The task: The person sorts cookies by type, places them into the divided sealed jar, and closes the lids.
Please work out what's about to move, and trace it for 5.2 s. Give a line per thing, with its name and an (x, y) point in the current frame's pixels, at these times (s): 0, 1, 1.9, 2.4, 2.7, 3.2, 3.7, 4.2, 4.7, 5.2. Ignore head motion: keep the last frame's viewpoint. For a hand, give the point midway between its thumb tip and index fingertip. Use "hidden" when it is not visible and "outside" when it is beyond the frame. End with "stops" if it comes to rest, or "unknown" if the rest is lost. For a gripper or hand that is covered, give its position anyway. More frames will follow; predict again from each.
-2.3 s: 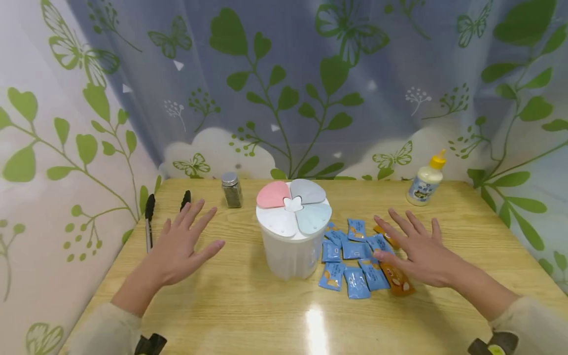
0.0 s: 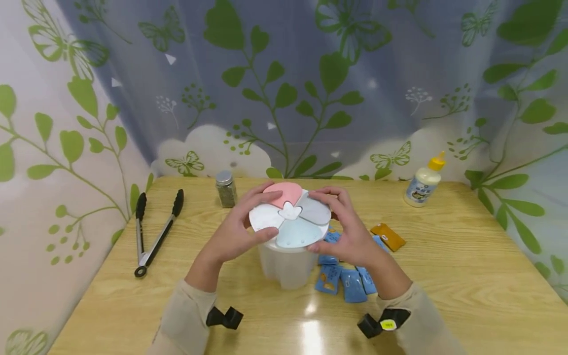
orange cookie packet: (389, 237) (389, 237) (389, 237) (389, 237) (389, 237) (389, 237) (388, 235) (390, 234) (392, 226) (380, 217)
right hand: (307, 218) (307, 220) (338, 213) (367, 213) (374, 216) (383, 221) (382, 225) (385, 222) (387, 212) (377, 201)

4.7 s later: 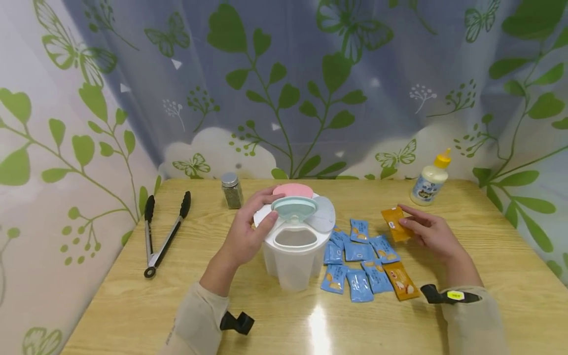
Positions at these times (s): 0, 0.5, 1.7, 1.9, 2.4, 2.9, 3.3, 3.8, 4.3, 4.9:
orange cookie packet: (398, 224) (386, 215) (332, 214) (319, 218) (306, 218) hidden hidden hidden hidden hidden
right hand: (393, 211) (382, 199) (340, 201) (332, 210) (324, 215) (321, 223) (333, 223) (364, 234) (379, 253) (392, 268)

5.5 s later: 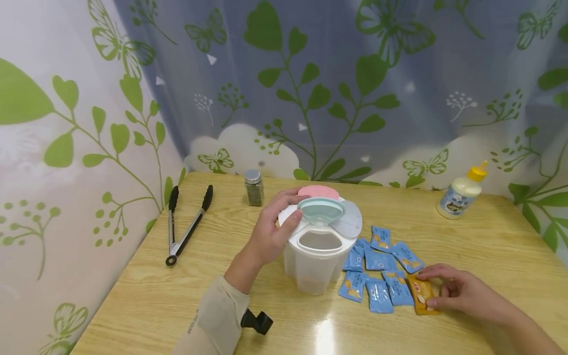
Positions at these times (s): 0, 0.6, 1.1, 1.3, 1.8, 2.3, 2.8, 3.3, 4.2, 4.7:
orange cookie packet: (423, 295) (426, 293) (432, 292) (432, 288) (424, 282) (412, 275) (391, 249) (352, 222) (330, 227) hidden
right hand: (417, 284) (418, 279) (422, 274) (421, 271) (413, 263) (403, 257) (385, 233) (358, 210) (339, 223) (348, 234)

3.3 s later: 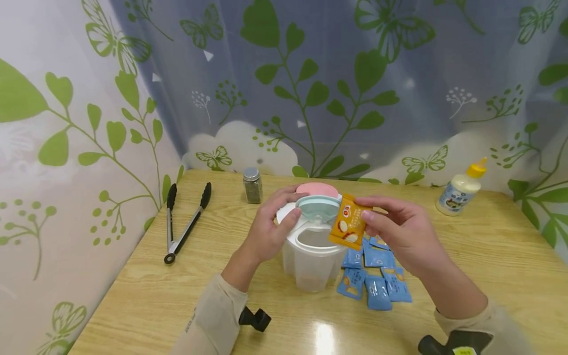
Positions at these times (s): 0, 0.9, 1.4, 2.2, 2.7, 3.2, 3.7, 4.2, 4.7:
orange cookie packet: (350, 222) (327, 226) hidden hidden hidden hidden hidden hidden hidden
left hand: (304, 201) (303, 202) (303, 202) (308, 206) (311, 216) (306, 212) (305, 212) (298, 203) (305, 222)
right hand: (357, 208) (338, 221) (347, 232) (342, 222) (340, 219) (341, 217) (352, 222) (343, 221) (342, 221)

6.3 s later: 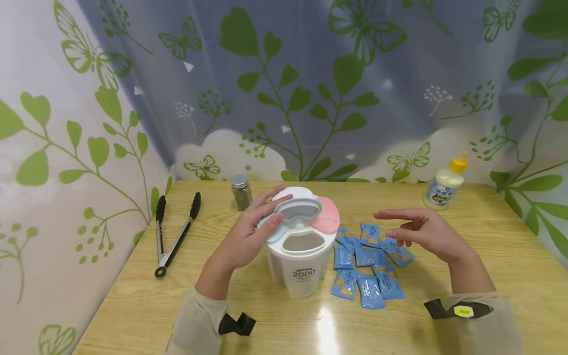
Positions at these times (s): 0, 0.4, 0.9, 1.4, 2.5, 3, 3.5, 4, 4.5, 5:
blue cookie packet: (398, 252) (398, 252) (398, 252) (395, 251) (395, 237) (391, 233) (380, 234) (363, 237) (343, 217) (318, 215)
right hand: (380, 221) (382, 225) (383, 234) (384, 241) (387, 221) (386, 217) (379, 217) (362, 219) (353, 214) (336, 224)

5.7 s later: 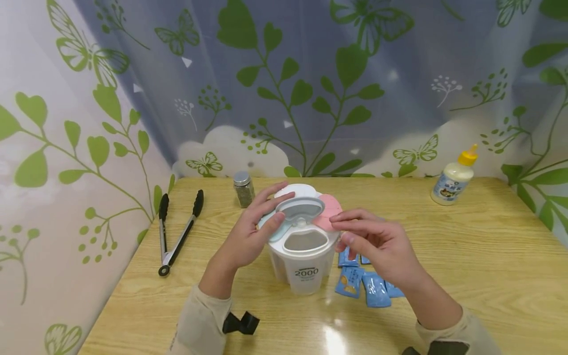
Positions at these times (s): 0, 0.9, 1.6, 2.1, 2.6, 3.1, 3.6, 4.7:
blue cookie packet: (373, 229) (373, 229) (373, 229) (373, 229) (374, 228) (377, 228) (378, 228) (376, 215)
right hand: (336, 233) (365, 213) (373, 204) (374, 210) (371, 219) (369, 223) (372, 218) (372, 207)

